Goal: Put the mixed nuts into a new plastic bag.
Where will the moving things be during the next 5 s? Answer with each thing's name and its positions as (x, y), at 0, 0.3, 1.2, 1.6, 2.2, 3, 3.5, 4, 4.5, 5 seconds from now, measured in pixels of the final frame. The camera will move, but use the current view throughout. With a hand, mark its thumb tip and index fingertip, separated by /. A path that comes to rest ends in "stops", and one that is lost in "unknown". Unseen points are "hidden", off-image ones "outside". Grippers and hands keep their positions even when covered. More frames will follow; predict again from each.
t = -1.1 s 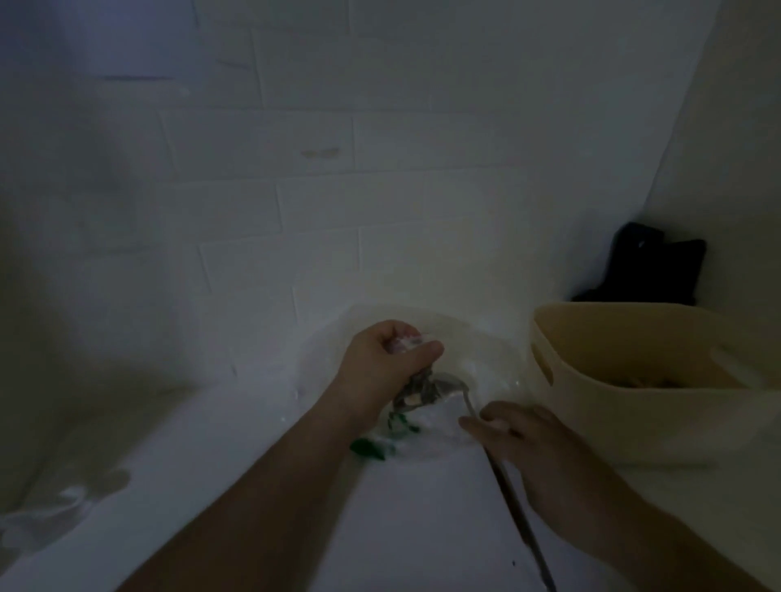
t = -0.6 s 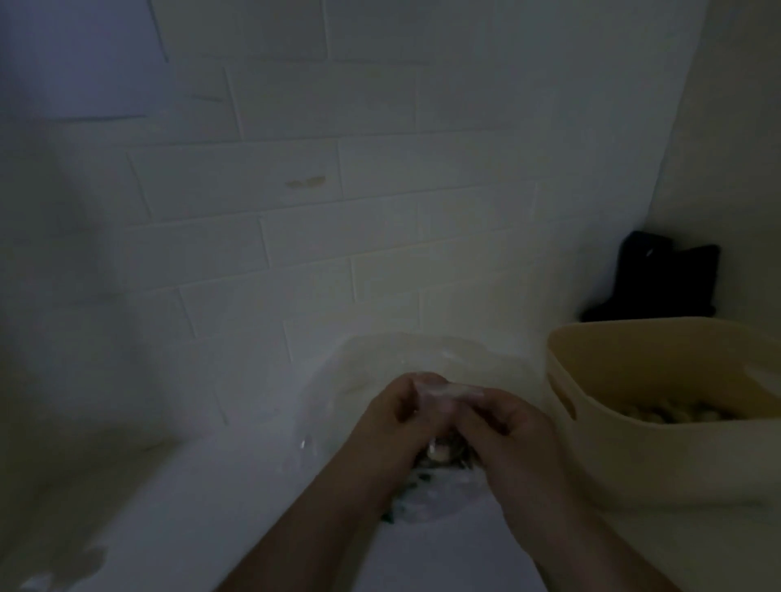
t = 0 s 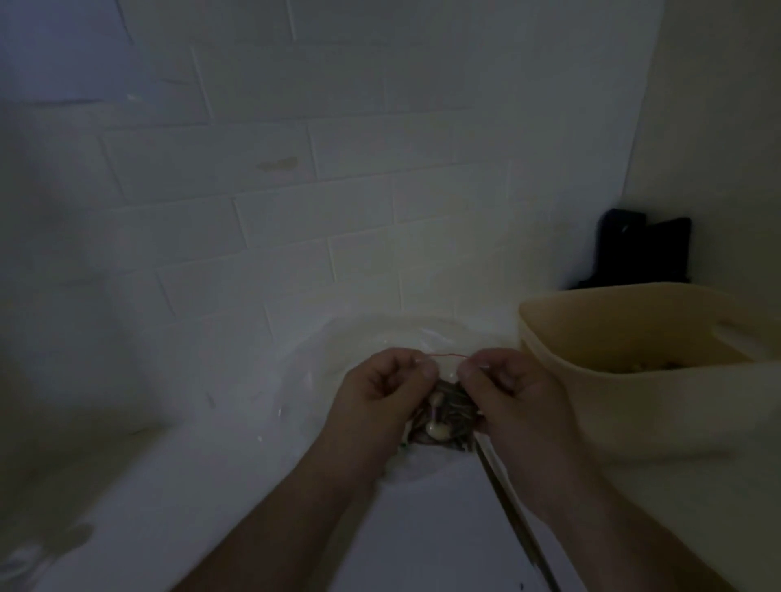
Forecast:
small clear zip bag of mixed nuts: (443, 405) (439, 408) (430, 406) (424, 412) (429, 423) (429, 433) (430, 436) (436, 437) (427, 421) (445, 377)
left hand: (429, 368)/(433, 375) (416, 370)/(419, 370) (409, 372)/(413, 384) (397, 377)/(401, 388) (408, 382)/(409, 398) (418, 394)/(423, 405) (419, 397)/(424, 408) (425, 397)/(427, 404) (424, 385)/(427, 380) (439, 397)/(426, 385)
right hand: (460, 366)/(460, 367) (456, 372)/(460, 376) (460, 379)/(455, 377) (456, 386)/(454, 392) (451, 386)/(448, 395) (437, 391)/(435, 396) (435, 395)/(434, 400) (437, 396)/(442, 403) (447, 377)/(453, 398) (442, 380)/(430, 365)

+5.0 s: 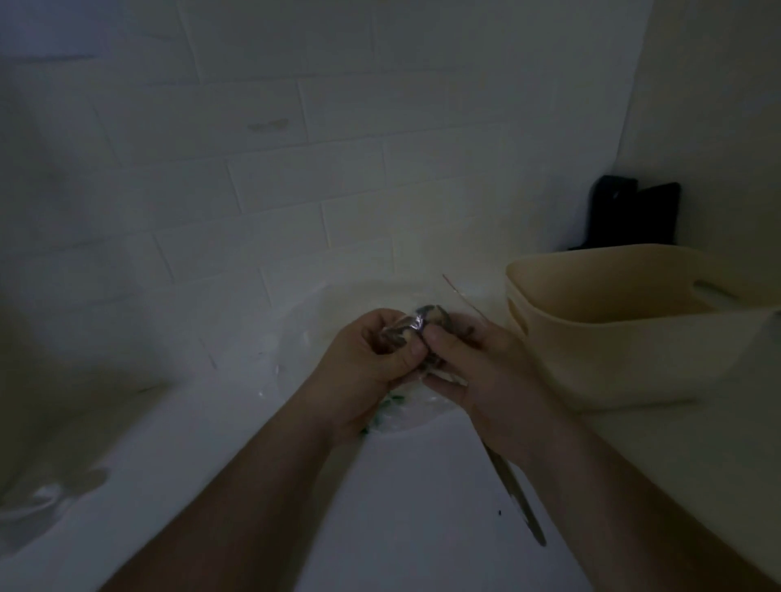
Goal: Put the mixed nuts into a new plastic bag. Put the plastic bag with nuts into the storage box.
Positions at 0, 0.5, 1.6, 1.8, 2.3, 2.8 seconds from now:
small clear zip bag of mixed nuts: (433, 327) (442, 340) (635, 204) (654, 236) (588, 373) hidden
beige plastic storage box: (635, 325) (635, 325) (635, 325) (650, 326) (748, 326) (675, 312)
left hand: (427, 345)/(416, 335) (420, 328)/(429, 348) (528, 258)/(498, 267) (523, 287)/(522, 287) (577, 297)/(577, 289) (544, 294)/(516, 275)
right hand: (430, 329)/(419, 316) (434, 327)/(423, 319) (637, 193)/(626, 180) (657, 229)/(640, 215) (576, 356)/(564, 351) (574, 320)/(622, 346)

